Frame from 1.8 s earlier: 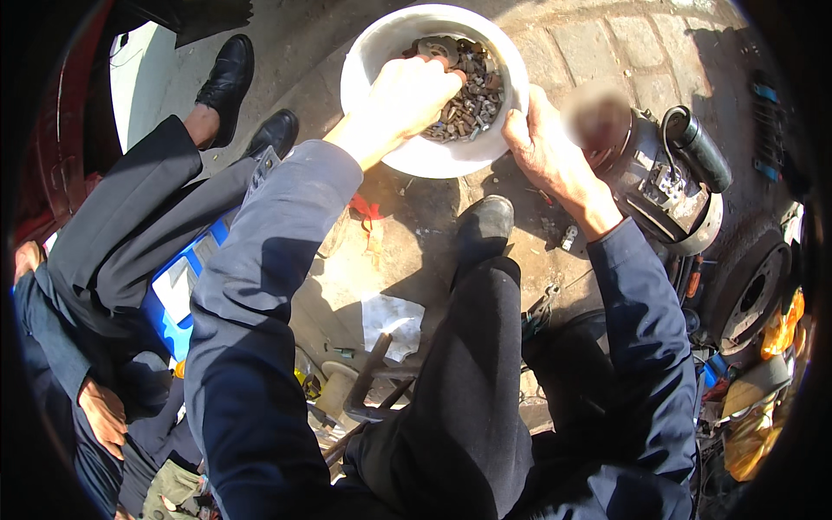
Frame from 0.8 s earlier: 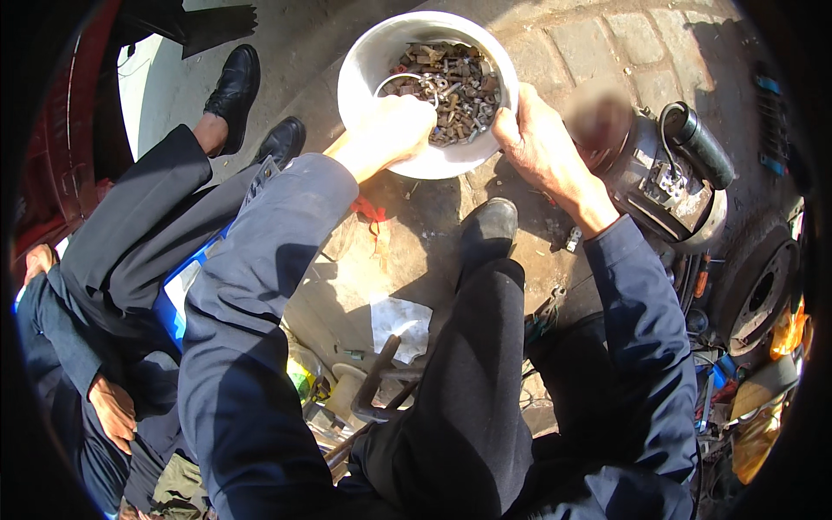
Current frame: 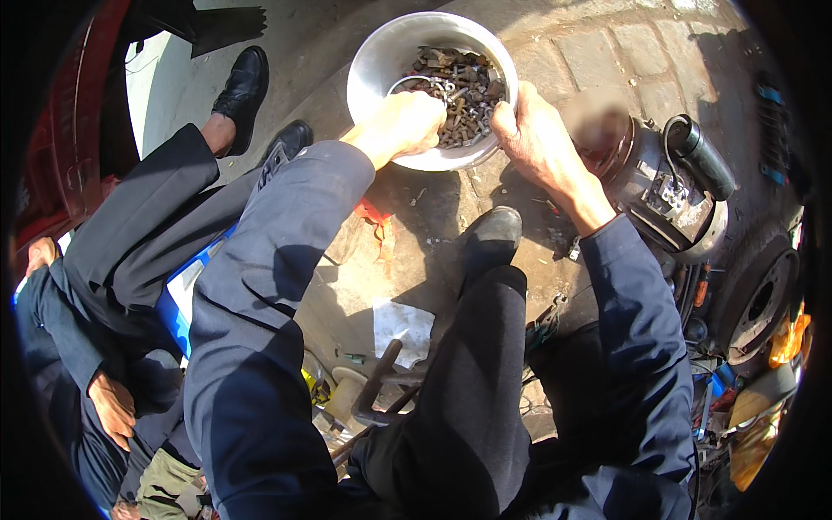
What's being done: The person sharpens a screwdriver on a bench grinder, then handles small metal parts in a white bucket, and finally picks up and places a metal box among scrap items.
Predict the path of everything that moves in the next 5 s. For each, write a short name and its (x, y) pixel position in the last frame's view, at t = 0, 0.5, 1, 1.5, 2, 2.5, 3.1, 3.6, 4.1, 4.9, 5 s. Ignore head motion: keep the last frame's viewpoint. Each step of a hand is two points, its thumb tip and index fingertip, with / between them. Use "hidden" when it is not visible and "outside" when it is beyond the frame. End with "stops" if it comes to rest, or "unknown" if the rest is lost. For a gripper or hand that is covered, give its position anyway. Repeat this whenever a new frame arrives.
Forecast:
white plastic bucket of nuts and bolts: (433, 91) (433, 89) (431, 91) (431, 95) (432, 85) (439, 82) (443, 88) (431, 112) (443, 105) (441, 133) (432, 128)
small thin screw: hidden hidden (519, 202) (555, 196) hidden hidden hidden hidden hidden hidden hidden
left hand: (428, 135)/(428, 132) (429, 126)/(416, 120) (511, 209)/(505, 205) (548, 190)/(541, 187) (329, 84)/(333, 71) (419, 145)/(412, 143) (416, 6)/(422, 23) (335, 82)/(355, 88) (341, 72)/(362, 77) (339, 115)/(361, 116) (333, 115)/(354, 116)
right hand: (496, 105)/(510, 105) (495, 104)/(509, 103) (493, 108)/(505, 100) (489, 104)/(500, 99) (480, 131)/(494, 113) (496, 42)/(532, 32) (514, 78)/(517, 83) (483, 72)/(487, 51) (502, 66)/(503, 47) (487, 130)/(495, 83) (483, 121)/(489, 81)

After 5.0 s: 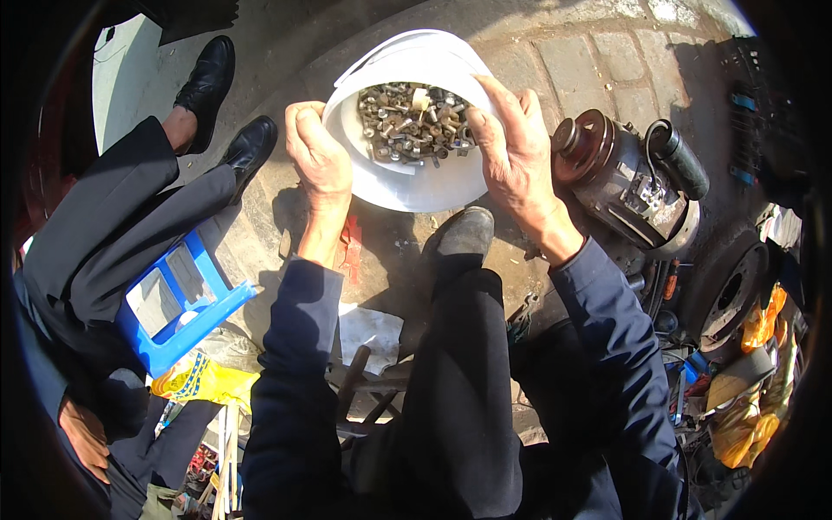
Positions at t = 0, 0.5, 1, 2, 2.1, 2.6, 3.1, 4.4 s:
white plastic bucket of nuts and bolts: (413, 123) (428, 99) (432, 98) (451, 71) (459, 67) (448, 71) (460, 59) (480, 65)
left hand: (307, 108)/(328, 109) (326, 52)/(341, 59) (330, 51)/(344, 57) (341, 66)/(367, 79) (351, 68)/(373, 79) (349, 75)/(370, 80) (362, 58)/(374, 72) (376, 61)/(381, 67)
right hand: (469, 118)/(477, 77) (498, 68)/(498, 47) (502, 68)/(502, 47) (509, 33)/(511, 18) (507, 17)/(513, 7) (498, 19)/(503, 1) (527, 12)/outside (418, 61)/(419, 33)

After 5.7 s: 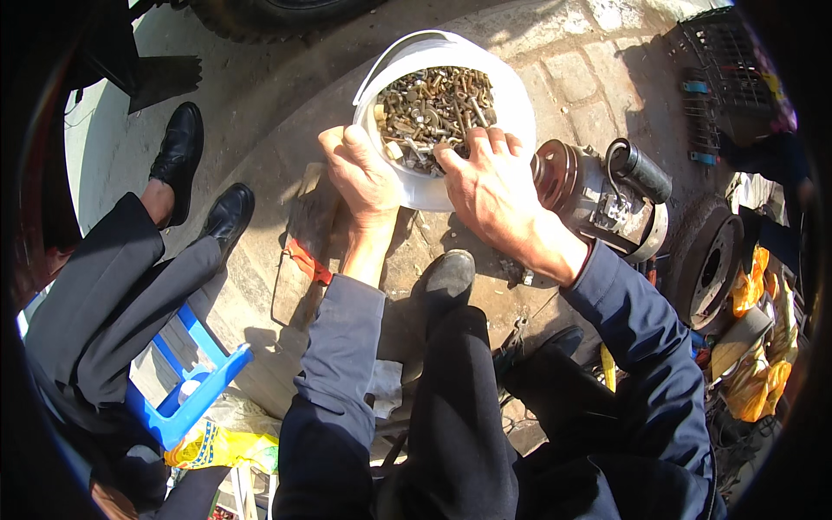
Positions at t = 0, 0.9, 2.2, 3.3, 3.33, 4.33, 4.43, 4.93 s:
white plastic bucket of nuts and bolts: (445, 122) (448, 119) (478, 120) (491, 127) (491, 126) (435, 94) (419, 96) (429, 105)
left hand: (351, 129)/(355, 135) (358, 111)/(362, 121) (396, 90)/(389, 102) (411, 90)/(406, 100) (410, 90)/(405, 100) (363, 109)/(352, 116) (355, 123)/(347, 132) (362, 148)/(349, 152)
right hand: (456, 175)/(451, 157) (460, 133)/(462, 122) (451, 162)/(453, 131) (490, 126)/(485, 114) (488, 127)/(486, 117) (490, 129)/(487, 117) (483, 118)/(473, 103) (492, 79)/(491, 71)

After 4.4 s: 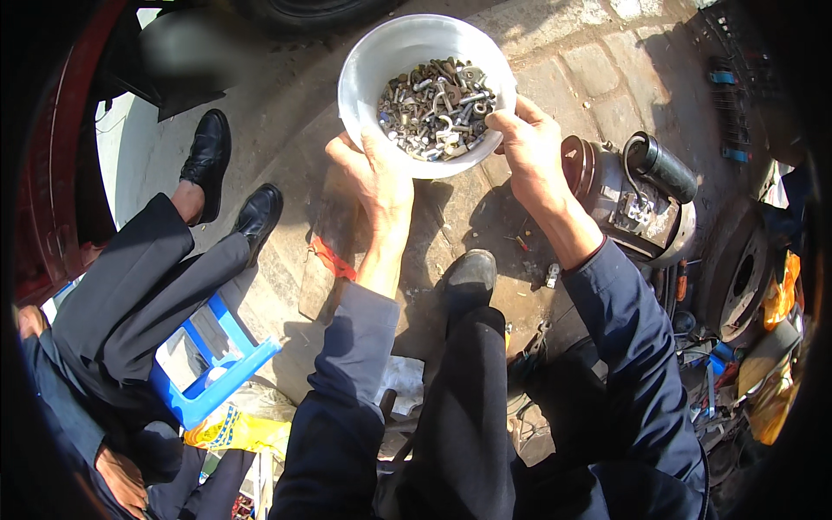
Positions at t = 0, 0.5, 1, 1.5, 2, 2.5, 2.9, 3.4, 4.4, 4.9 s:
white plastic bucket of nuts and bolts: (428, 96) (442, 105) (455, 95) (441, 145) (439, 117) (442, 118) (440, 128) (449, 129) (431, 175) (430, 176)
left hand: (366, 126)/(362, 134) (374, 149)/(366, 154) (405, 43)/(395, 60) (387, 118)/(372, 120) (374, 78)/(361, 91) (377, 86)/(364, 98) (371, 94)/(360, 104) (387, 90)/(371, 98) (351, 130)/(360, 133) (475, 269)/(472, 257)
right hand: (493, 116)/(485, 100) (502, 75)/(503, 67) (515, 55)/(519, 67) (505, 100)/(519, 105) (493, 48)/(510, 69) (497, 56)/(514, 77) (491, 64)/(510, 84) (515, 71)/(526, 88) (491, 126)/(508, 145) (582, 314)/(586, 312)

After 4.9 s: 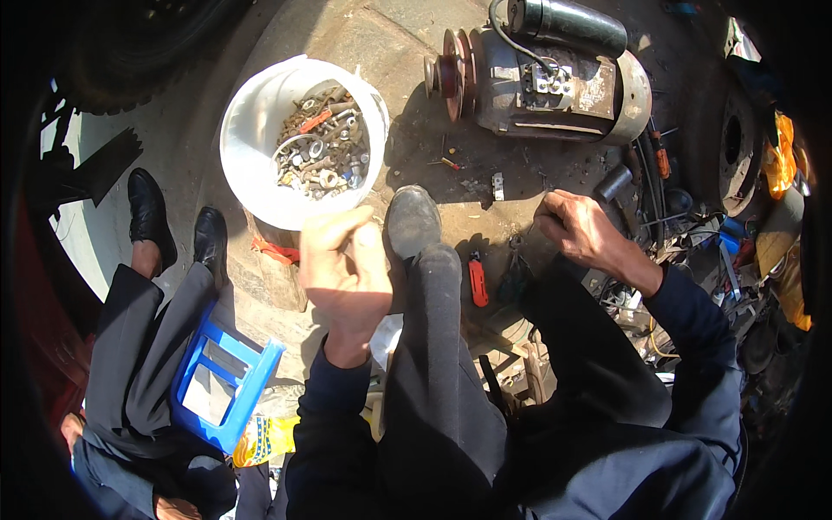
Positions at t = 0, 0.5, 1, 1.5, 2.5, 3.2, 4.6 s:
small thin screw: (443, 144) (526, 171) (575, 192) (514, 203) hidden (734, 406) hidden
left hand: (364, 218)/(355, 207) (434, 143)/(423, 139) (552, 194)/(551, 189) (506, 181)/(505, 175) (755, 388)/(760, 378) (728, 424)/(736, 412) (801, 285)/(796, 289)
right hand: (540, 222)/(545, 218) (536, 258)/(540, 257) (576, 252)/(575, 251) (656, 321)/(653, 317) (535, 462)/(528, 465) (600, 488)/(596, 488) outside

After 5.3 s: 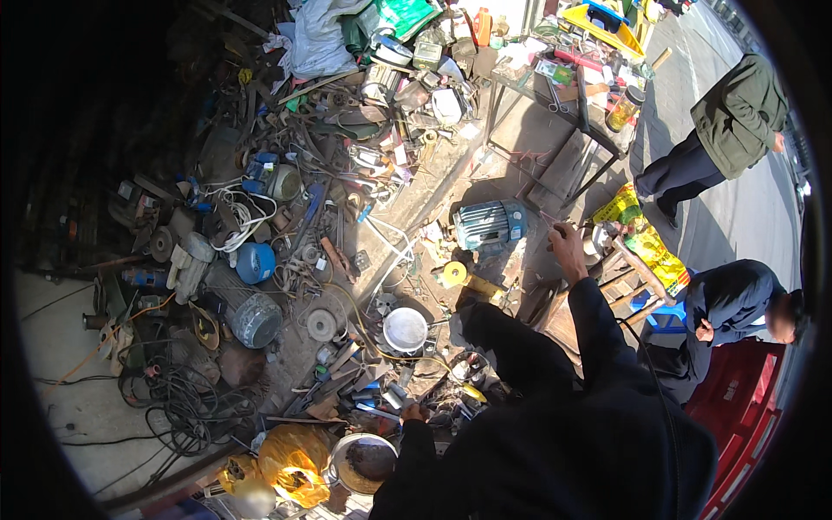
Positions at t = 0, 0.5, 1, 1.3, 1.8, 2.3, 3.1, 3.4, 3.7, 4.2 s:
left hand: (416, 403)/(420, 405) (445, 261)/(446, 258) (505, 178)/(506, 181) (522, 170)/(524, 164) (518, 144)/(525, 140) (516, 155)/(522, 145) (509, 134)/(516, 132) (500, 145)/(508, 144) (497, 156)/(506, 155) (498, 172)/(507, 172)
right hand: (553, 231)/(554, 226) (548, 136)/(549, 138) (494, 67)/(497, 72) (466, 78)/(470, 83) (457, 71)/(463, 75) (448, 93)/(454, 95) (403, 55)/(409, 49) (392, 56)/(399, 48) (406, 57)/(413, 49) (448, 101)/(458, 98)

